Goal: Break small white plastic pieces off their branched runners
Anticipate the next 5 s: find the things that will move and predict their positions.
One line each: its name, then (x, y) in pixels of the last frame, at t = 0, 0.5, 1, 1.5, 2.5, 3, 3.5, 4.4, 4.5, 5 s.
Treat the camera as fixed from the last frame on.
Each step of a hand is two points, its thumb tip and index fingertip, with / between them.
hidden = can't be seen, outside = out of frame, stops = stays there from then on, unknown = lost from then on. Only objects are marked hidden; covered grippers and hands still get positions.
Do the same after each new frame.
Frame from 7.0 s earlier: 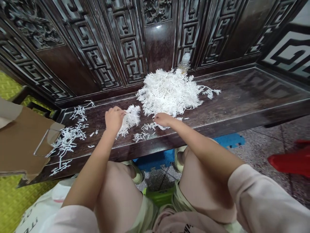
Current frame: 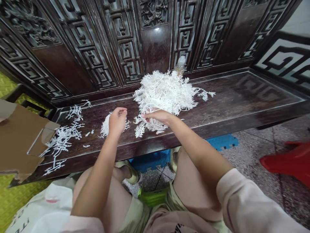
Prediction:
white plastic branched runner with leafy pieces: (149, 123) (143, 129) (139, 124) (142, 127) (144, 128) (148, 130) stops
left hand: (126, 113)/(128, 112) (136, 116)/(135, 112) (136, 118)/(135, 116) (140, 118)/(136, 113) (139, 118)/(139, 120) (141, 118)/(141, 126) (150, 125)/(151, 133) (127, 116)/(124, 119) (129, 116)/(126, 118) (121, 117)/(119, 118)
right hand: (142, 116)/(145, 117) (143, 136)/(138, 127) (142, 110)/(141, 113) (141, 110)/(141, 111) (142, 113)/(142, 111) (143, 114)/(147, 112) (153, 107)/(154, 106) (144, 115)/(145, 111) (143, 117)/(144, 112) (146, 114)/(148, 111)

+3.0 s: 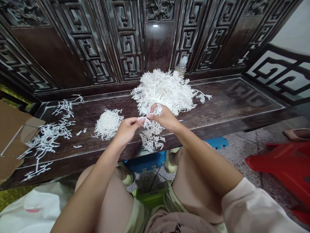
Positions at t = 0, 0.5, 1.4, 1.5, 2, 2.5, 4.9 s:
white plastic branched runner with leafy pieces: (152, 131) (154, 129) (151, 131) (151, 131) (151, 131) (159, 120) (158, 125)
left hand: (145, 119)/(144, 126) (156, 127)/(155, 134) (127, 115)/(123, 118) (129, 115)/(126, 117) (119, 116)/(117, 117) (121, 119)/(115, 119) unknown
right hand: (147, 114)/(151, 112) (157, 107)/(158, 106) (146, 115)/(147, 111) (145, 116)/(146, 112) (148, 114)/(150, 111) (170, 102)/(173, 99) (166, 105)/(167, 102)

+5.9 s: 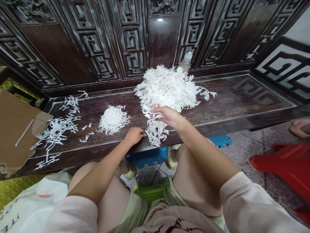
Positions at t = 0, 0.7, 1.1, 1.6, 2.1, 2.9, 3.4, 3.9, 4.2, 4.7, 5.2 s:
white plastic branched runner with leafy pieces: (155, 128) (155, 131) (155, 131) (156, 129) (157, 129) (162, 123) (157, 130) stops
left hand: (144, 134)/(144, 135) (143, 119)/(143, 125) (143, 120)/(140, 121) (141, 113)/(138, 115) (144, 118)/(141, 123) (105, 111)/(105, 114) (126, 117)/(124, 116) (143, 120)/(142, 122) (140, 111)/(138, 114) (137, 109)/(136, 113) (135, 109)/(136, 113)
right hand: (151, 111)/(150, 108) (144, 126)/(144, 120) (145, 124)/(143, 118) (147, 120)/(143, 111) (148, 120)/(144, 115) (163, 113)/(159, 106) (146, 122)/(143, 116) (147, 122)/(143, 117) (148, 118)/(145, 108) (149, 117)/(147, 108) (150, 118)/(145, 110)

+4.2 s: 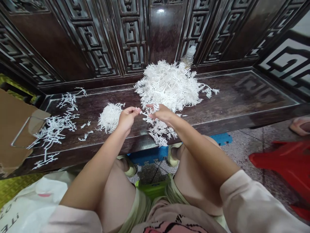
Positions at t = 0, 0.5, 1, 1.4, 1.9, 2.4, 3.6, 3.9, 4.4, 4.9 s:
white plastic branched runner with leafy pieces: (158, 127) (158, 128) (159, 128) (158, 128) (158, 122) (158, 133) (156, 134) (155, 132) (162, 133) (161, 136)
left hand: (141, 109)/(139, 112) (138, 107)/(137, 111) (136, 107)/(137, 111) (140, 105)/(140, 108) (141, 113)/(142, 116) (141, 111)/(141, 116) (137, 111)/(136, 120) (136, 108)/(135, 116) (105, 103)/(108, 110) (121, 114)/(121, 114)
right hand: (149, 116)/(146, 106) (151, 116)/(148, 105) (152, 116)/(146, 108) (149, 110)/(150, 110) (152, 105)/(153, 101) (142, 118)/(144, 114) (142, 116)/(142, 122) (142, 114)/(142, 119) (151, 113)/(151, 118) (144, 117)/(142, 122)

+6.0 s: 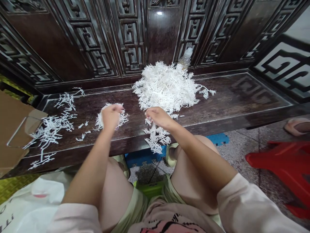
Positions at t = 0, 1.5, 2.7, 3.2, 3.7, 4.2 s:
white plastic branched runner with leafy pieces: (156, 135) (151, 131) (157, 128) (151, 132) (151, 133) (153, 129)
left hand: (117, 108)/(120, 110) (141, 115)/(140, 112) (110, 113)/(110, 113) (138, 113)/(138, 117) (140, 116)/(138, 120) (109, 115)/(108, 114)
right hand: (149, 113)/(149, 119) (141, 115)/(144, 119) (150, 109)/(150, 114) (142, 115)/(145, 120) (142, 116)/(144, 121) (147, 112)/(150, 117)

